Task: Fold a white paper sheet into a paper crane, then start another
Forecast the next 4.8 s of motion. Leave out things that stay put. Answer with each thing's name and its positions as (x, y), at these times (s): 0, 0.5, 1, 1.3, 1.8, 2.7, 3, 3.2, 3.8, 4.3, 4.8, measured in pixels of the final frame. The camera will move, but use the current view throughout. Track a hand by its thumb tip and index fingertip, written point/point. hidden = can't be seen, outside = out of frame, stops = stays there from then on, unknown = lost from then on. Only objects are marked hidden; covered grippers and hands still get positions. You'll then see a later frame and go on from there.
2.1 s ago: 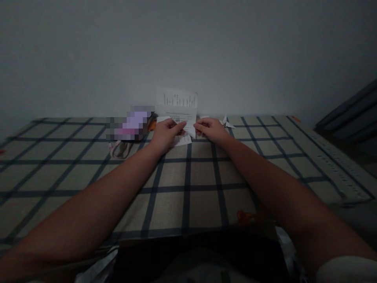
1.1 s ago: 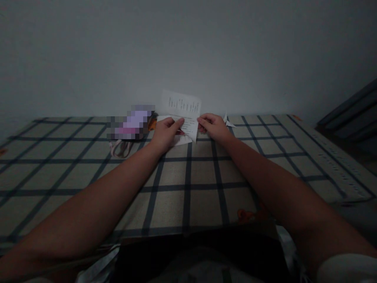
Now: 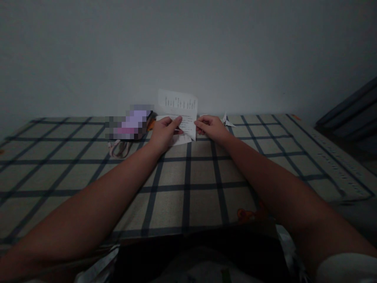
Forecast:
white printed paper sheet: (180, 112) (181, 109) (180, 108) (179, 107) (177, 106) (171, 104) (170, 103) (170, 103) (171, 104) (160, 100) (179, 108)
left hand: (184, 116)/(181, 123) (187, 122)/(182, 130) (189, 124)/(185, 130) (190, 126)/(184, 132) (190, 126)/(186, 128) (191, 127)/(188, 132) (190, 126)/(185, 133) (190, 126)/(186, 133) (192, 127)/(187, 135) (186, 120)/(184, 128) (194, 131)/(191, 137)
right hand: (194, 122)/(195, 127) (194, 120)/(195, 127) (193, 124)/(196, 129) (192, 123)/(196, 129) (193, 127)/(195, 132) (192, 128)/(193, 132) (191, 131)/(193, 134) (191, 132)/(193, 135) (190, 131)/(193, 134) (194, 129)/(195, 132) (191, 121)/(195, 125)

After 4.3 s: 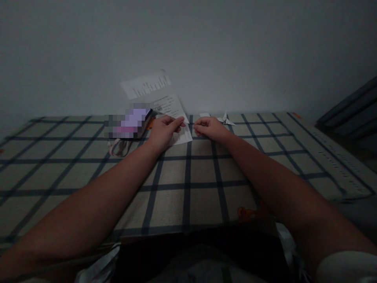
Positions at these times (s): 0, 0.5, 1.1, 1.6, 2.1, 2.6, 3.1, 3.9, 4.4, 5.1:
white printed paper sheet: (158, 97) (178, 106) (182, 113) (182, 113) (185, 112) (185, 111) (186, 111) (184, 112) stops
left hand: (185, 118)/(183, 126) (194, 129)/(190, 135) (190, 123)/(187, 126) (189, 123)/(187, 127) (189, 123)/(183, 132) (186, 120)/(184, 129) (183, 117)/(181, 122) (178, 114)/(177, 119) (177, 113)/(175, 119) (174, 109)/(172, 115)
right hand: (193, 128)/(195, 131) (190, 119)/(195, 124) (193, 116)/(195, 121) (193, 115)/(196, 121) (196, 111)/(197, 117) stops

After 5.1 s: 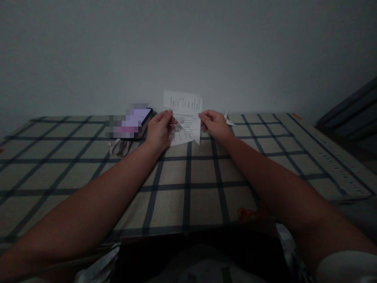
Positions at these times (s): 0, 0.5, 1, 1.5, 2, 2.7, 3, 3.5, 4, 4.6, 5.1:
white printed paper sheet: (184, 114) (184, 115) (185, 114) (187, 112) (186, 113) (187, 113) (190, 113) (185, 109) (187, 108) (190, 106) (191, 104)
left hand: (175, 110)/(173, 116) (173, 110)/(168, 112) (168, 106)/(170, 114) (182, 114)/(181, 120) (182, 116)/(179, 126) (185, 118)/(181, 129) (184, 117)/(184, 125) (184, 119)/(182, 130) (187, 121)/(184, 130) (190, 125)/(188, 129) (188, 122)/(187, 128)

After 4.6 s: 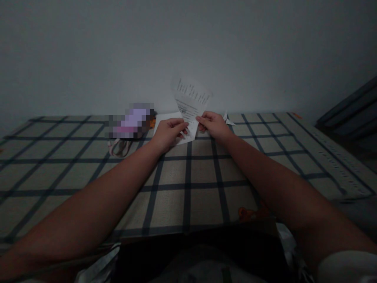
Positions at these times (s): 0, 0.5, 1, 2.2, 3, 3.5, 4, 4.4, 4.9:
white printed paper sheet: (190, 105) (191, 103) (189, 108) (179, 105) (177, 106) (163, 101) (183, 110) (186, 108) (187, 110)
left hand: (190, 124)/(189, 128) (188, 121)/(187, 128) (185, 119)/(185, 122) (181, 116)/(178, 123) (191, 125)/(188, 130) (182, 116)/(181, 123) (193, 126)/(189, 132) (181, 113)/(181, 123) (179, 113)/(177, 114)
right hand: (195, 118)/(199, 122) (196, 117)/(200, 122) (194, 120)/(199, 124) (191, 123)/(193, 127) (191, 128)/(191, 128) (195, 124)/(196, 128) (195, 113)/(199, 119) (198, 109)/(201, 113) (198, 112)/(199, 106)

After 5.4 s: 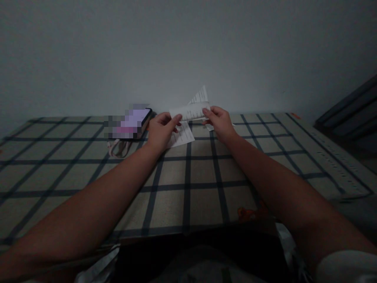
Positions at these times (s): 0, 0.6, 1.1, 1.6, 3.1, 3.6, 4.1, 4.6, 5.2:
white printed paper sheet: (192, 108) (193, 109) (190, 114) (188, 116) (188, 122) (189, 122) (187, 120) (185, 117) (182, 115)
left hand: (182, 116)/(178, 119) (190, 124)/(188, 128) (193, 127)/(186, 128) (192, 126)/(183, 134) (188, 119)/(189, 125) (193, 126)/(189, 134) (190, 121)/(190, 123) (189, 121)/(186, 116) (188, 121)/(184, 114)
right hand: (202, 109)/(203, 115) (199, 109)/(200, 107) (195, 114)/(198, 110) (198, 112)/(197, 115) (194, 115)/(194, 119) (196, 113)/(195, 118) (195, 114)/(195, 120) (193, 118)/(193, 122) (193, 119)/(194, 125)

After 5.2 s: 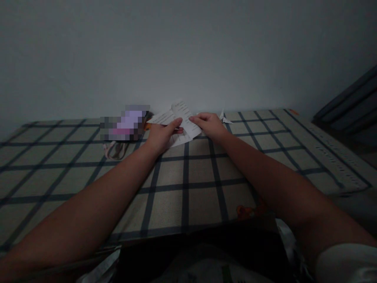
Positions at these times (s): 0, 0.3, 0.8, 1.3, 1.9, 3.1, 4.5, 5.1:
white printed paper sheet: (177, 115) (174, 112) (168, 109) (167, 108) (179, 116) (180, 119) (183, 113) (182, 111)
left hand: (183, 120)/(179, 113) (181, 118)/(177, 115) (178, 117)/(173, 111) (174, 115)/(171, 112) (184, 123)/(182, 118) unknown
right hand: (188, 118)/(190, 124) (187, 117)/(189, 125) (187, 118)/(190, 128) (188, 119)/(194, 130) (187, 120)/(193, 128) (189, 118)/(190, 123) (190, 124)/(192, 125) (198, 108)/(200, 115)

